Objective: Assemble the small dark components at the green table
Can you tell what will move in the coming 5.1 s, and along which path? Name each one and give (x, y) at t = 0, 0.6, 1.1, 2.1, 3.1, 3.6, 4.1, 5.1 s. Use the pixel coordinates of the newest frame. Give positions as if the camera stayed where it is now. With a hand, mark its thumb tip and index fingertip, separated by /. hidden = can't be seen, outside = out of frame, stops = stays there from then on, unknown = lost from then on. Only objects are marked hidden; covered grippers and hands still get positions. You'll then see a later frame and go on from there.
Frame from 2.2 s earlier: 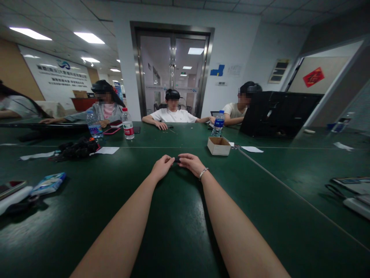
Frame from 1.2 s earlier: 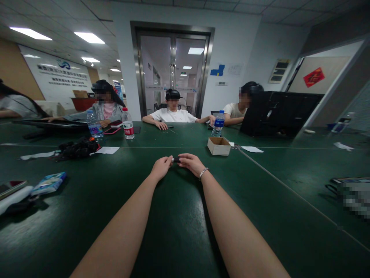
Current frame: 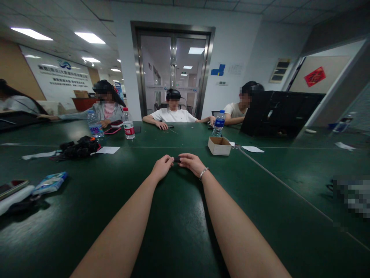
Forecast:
black cylindrical component: (176, 160) (177, 160) (176, 160) hidden hidden (257, 180) (260, 182) (265, 185)
left hand: (173, 158)/(173, 163) (173, 158)/(173, 162) (172, 156)/(173, 165) (172, 156)/(172, 168) (164, 170)/(163, 172) unknown
right hand: (180, 160)/(180, 156) (180, 160)/(180, 156) (180, 160)/(180, 156) (175, 163)/(173, 163) (251, 178)/(248, 185) (248, 178)/(250, 181) (260, 175)/(256, 184) (264, 174)/(258, 182)

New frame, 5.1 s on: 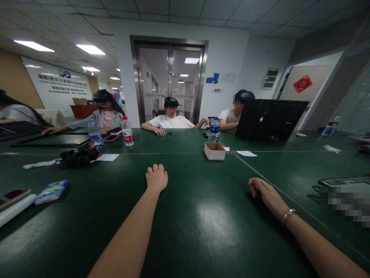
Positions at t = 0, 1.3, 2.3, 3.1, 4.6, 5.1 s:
black cylindrical component: (255, 188) hidden (255, 190) (263, 200) stops
small silver metal insert: hidden (163, 170) hidden (164, 168) (166, 162) (167, 162)
small dark connector housing: hidden hidden hidden (183, 182) (173, 164) (173, 164)
left hand: (167, 173)/(163, 171) (165, 172)/(165, 172) (165, 172)/(165, 172) (169, 169)/(167, 170) (166, 161)/(168, 157) (168, 160)/(166, 159)
right hand: (254, 177)/(250, 185) (247, 187)/(246, 189) (252, 193)/(252, 190) (182, 186)/(180, 180) (172, 164)/(171, 161) (172, 166)/(170, 162)

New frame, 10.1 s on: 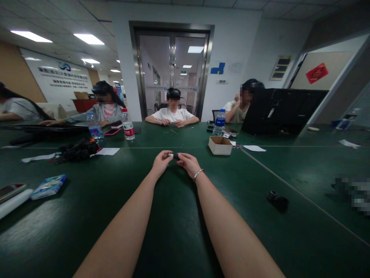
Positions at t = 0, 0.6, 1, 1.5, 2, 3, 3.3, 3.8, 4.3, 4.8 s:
left hand: (174, 155)/(172, 154) (173, 156)/(173, 154) (172, 155)/(171, 156) (173, 156)/(172, 155) (173, 155)/(172, 159) (175, 161)/(172, 156) (173, 155)/(172, 162) stops

